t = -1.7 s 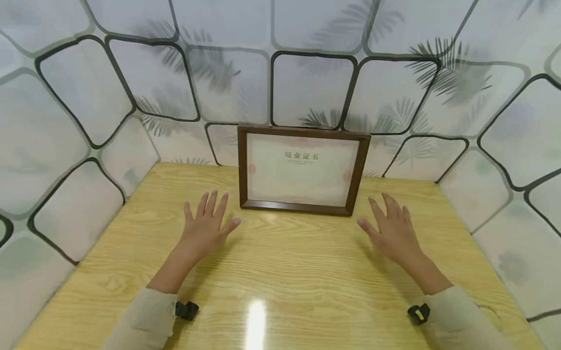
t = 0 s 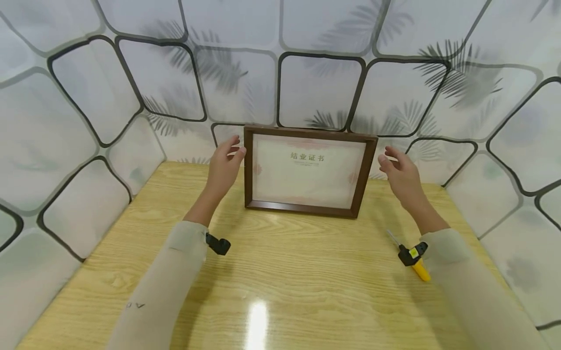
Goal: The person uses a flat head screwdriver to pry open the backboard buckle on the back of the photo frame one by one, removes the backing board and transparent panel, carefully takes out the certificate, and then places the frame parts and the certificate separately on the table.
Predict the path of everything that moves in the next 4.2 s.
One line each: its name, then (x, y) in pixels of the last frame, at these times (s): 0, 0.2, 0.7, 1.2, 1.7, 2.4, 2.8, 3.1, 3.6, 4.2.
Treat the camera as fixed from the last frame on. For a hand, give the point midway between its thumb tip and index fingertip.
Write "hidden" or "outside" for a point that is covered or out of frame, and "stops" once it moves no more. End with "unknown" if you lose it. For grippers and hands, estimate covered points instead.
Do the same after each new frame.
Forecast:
brown wooden photo frame: (307, 172) (307, 172) (308, 172) (307, 173) (307, 176) (308, 184) (308, 188) (307, 193) (307, 200) (308, 211)
left hand: (242, 141) (243, 133) (246, 125) (246, 126) (243, 131) (237, 145) (234, 155) (230, 167) (227, 186) (233, 208)
right hand: (382, 151) (382, 143) (378, 135) (377, 137) (381, 143) (385, 160) (389, 172) (391, 185) (395, 203) (387, 220)

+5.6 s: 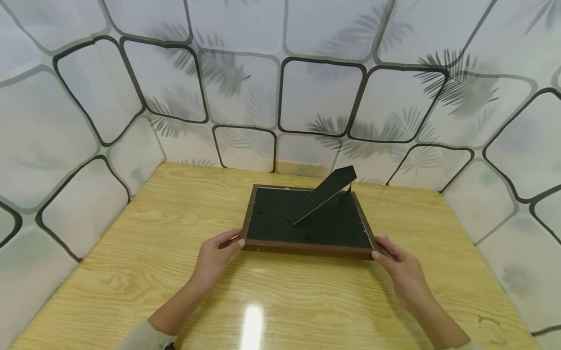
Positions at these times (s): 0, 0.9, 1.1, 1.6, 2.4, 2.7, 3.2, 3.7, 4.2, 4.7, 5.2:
brown wooden photo frame: (308, 220) (306, 223) (307, 223) (308, 223) (306, 224) (307, 226) (308, 230) stops
left hand: (244, 234) (245, 244) (246, 244) (245, 244) (245, 246) (242, 244) (240, 230) (241, 216) (244, 222) (259, 232) (258, 232)
right hand: (374, 242) (368, 251) (368, 250) (367, 228) (360, 219) (361, 224) (364, 240) (363, 250) (374, 226) (370, 212) (366, 214)

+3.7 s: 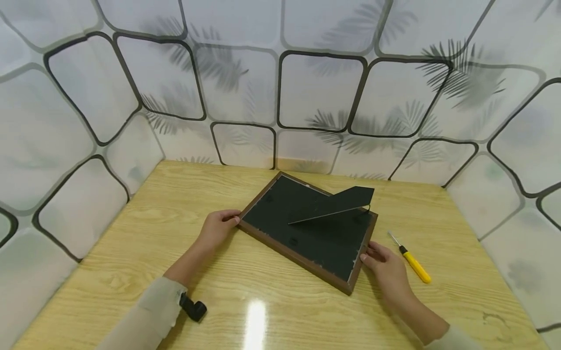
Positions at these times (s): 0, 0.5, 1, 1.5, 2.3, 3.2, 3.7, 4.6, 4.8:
left hand: (241, 214) (244, 220) (259, 231) (259, 230) (253, 218) (253, 213) (256, 232) (263, 221) (264, 220)
right hand: (365, 247) (375, 223) (372, 208) (367, 211) (364, 230) (353, 238) (344, 222) (351, 236) (351, 241)

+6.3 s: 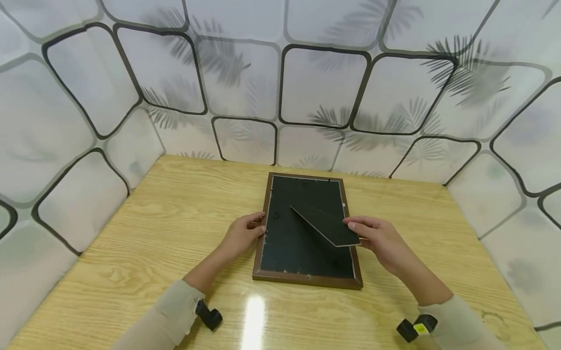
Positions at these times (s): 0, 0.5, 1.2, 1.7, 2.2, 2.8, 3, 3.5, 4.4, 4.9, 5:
right hand: (347, 222) (345, 237) (343, 248) (341, 254) (340, 255) (340, 253) (339, 255) (339, 256) (371, 235) (405, 246) (409, 248)

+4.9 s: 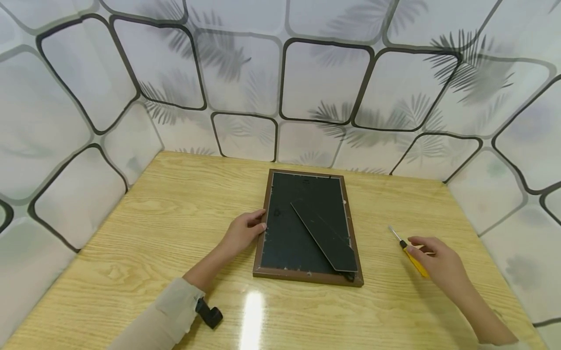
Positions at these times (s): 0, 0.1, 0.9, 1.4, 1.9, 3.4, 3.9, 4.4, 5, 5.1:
yellow-handled flat head screwdriver: (408, 252) (408, 252) (409, 251) (409, 250) (409, 251) (366, 214) (347, 207) (328, 201) (313, 194) (311, 193)
right hand: (406, 243) (409, 246) (414, 257) (410, 257) (412, 257) (371, 220) (352, 214) (334, 206) (320, 197) (318, 197)

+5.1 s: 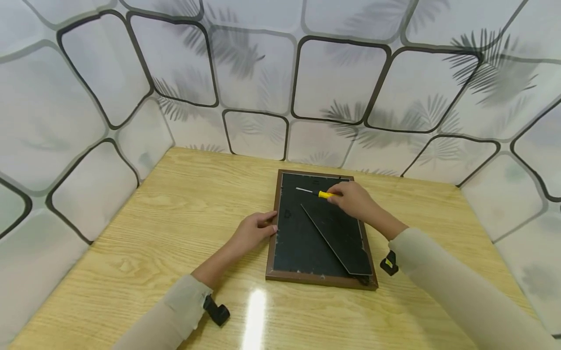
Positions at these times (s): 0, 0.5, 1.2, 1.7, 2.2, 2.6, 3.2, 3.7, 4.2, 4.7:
yellow-handled flat head screwdriver: (321, 193) (314, 191) (311, 191) (308, 190) (307, 191) stops
right hand: (328, 197) (320, 193) (316, 191) (313, 190) (312, 191) stops

